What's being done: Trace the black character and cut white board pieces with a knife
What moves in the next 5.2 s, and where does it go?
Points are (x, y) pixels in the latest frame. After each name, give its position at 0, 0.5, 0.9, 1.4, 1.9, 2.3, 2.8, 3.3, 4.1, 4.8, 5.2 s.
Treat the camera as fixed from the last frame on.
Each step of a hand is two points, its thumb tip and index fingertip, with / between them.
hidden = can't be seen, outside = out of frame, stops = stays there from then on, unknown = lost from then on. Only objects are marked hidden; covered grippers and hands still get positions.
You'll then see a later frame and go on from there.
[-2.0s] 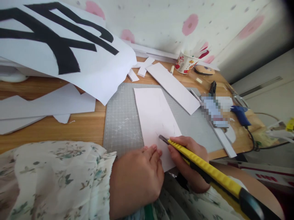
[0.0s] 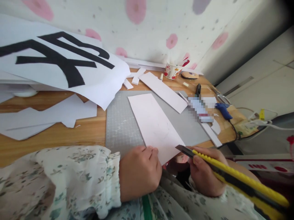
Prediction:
yellow utility knife: (230, 177) (206, 138) (202, 125) (202, 108) (170, 111) (168, 112) (167, 117) (170, 122) (175, 131) (178, 137) (181, 139)
white foam board with pencil outline: (156, 126) (155, 128) (155, 130) (164, 139) (160, 138) stops
left hand: (159, 162)/(158, 159) (158, 154)/(158, 151) (162, 166)/(161, 151) (153, 162)/(153, 138) (144, 155)/(151, 140) (144, 150)/(150, 141) (144, 149)/(150, 140) (144, 151)/(151, 139) (142, 153)/(151, 139) (142, 152)/(151, 138) (143, 150)/(150, 137)
right hand: (191, 153)/(192, 151) (173, 127)/(173, 124) (177, 122)/(176, 122) (170, 112)/(171, 110) (147, 111)/(148, 109) (146, 112)/(146, 109) (146, 114)/(147, 112) (148, 118)/(148, 115) (152, 124)/(153, 120) (156, 128)/(155, 125) (158, 130)/(157, 127)

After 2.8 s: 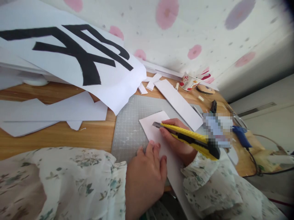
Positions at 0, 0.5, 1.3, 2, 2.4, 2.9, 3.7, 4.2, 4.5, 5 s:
yellow utility knife: (187, 137) (189, 143) (195, 156) (200, 166) (204, 170) (209, 177) (219, 197) (226, 207) (233, 217) outside
left hand: (152, 168)/(159, 157) (152, 171)/(161, 156) (150, 173)/(161, 156) (150, 172)/(161, 155) (151, 169)/(160, 154) (144, 176)/(163, 155) (144, 177)/(164, 156) (145, 183)/(163, 156) stops
right hand: (162, 128)/(162, 124) (163, 132)/(163, 128) (167, 140)/(168, 136) (171, 146)/(171, 142) (174, 149)/(173, 146) (178, 155)/(176, 151) (184, 167)/(183, 163) (187, 173)/(185, 170) (191, 180)/(189, 176) (200, 194)/(198, 188)

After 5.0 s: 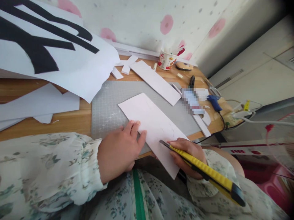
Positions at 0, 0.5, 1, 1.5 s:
yellow utility knife: (201, 169) (213, 186) (230, 208) (281, 218)
right hand: (173, 151)/(170, 146) (180, 163)/(179, 160) (189, 175)/(184, 175) (212, 178)/(211, 174)

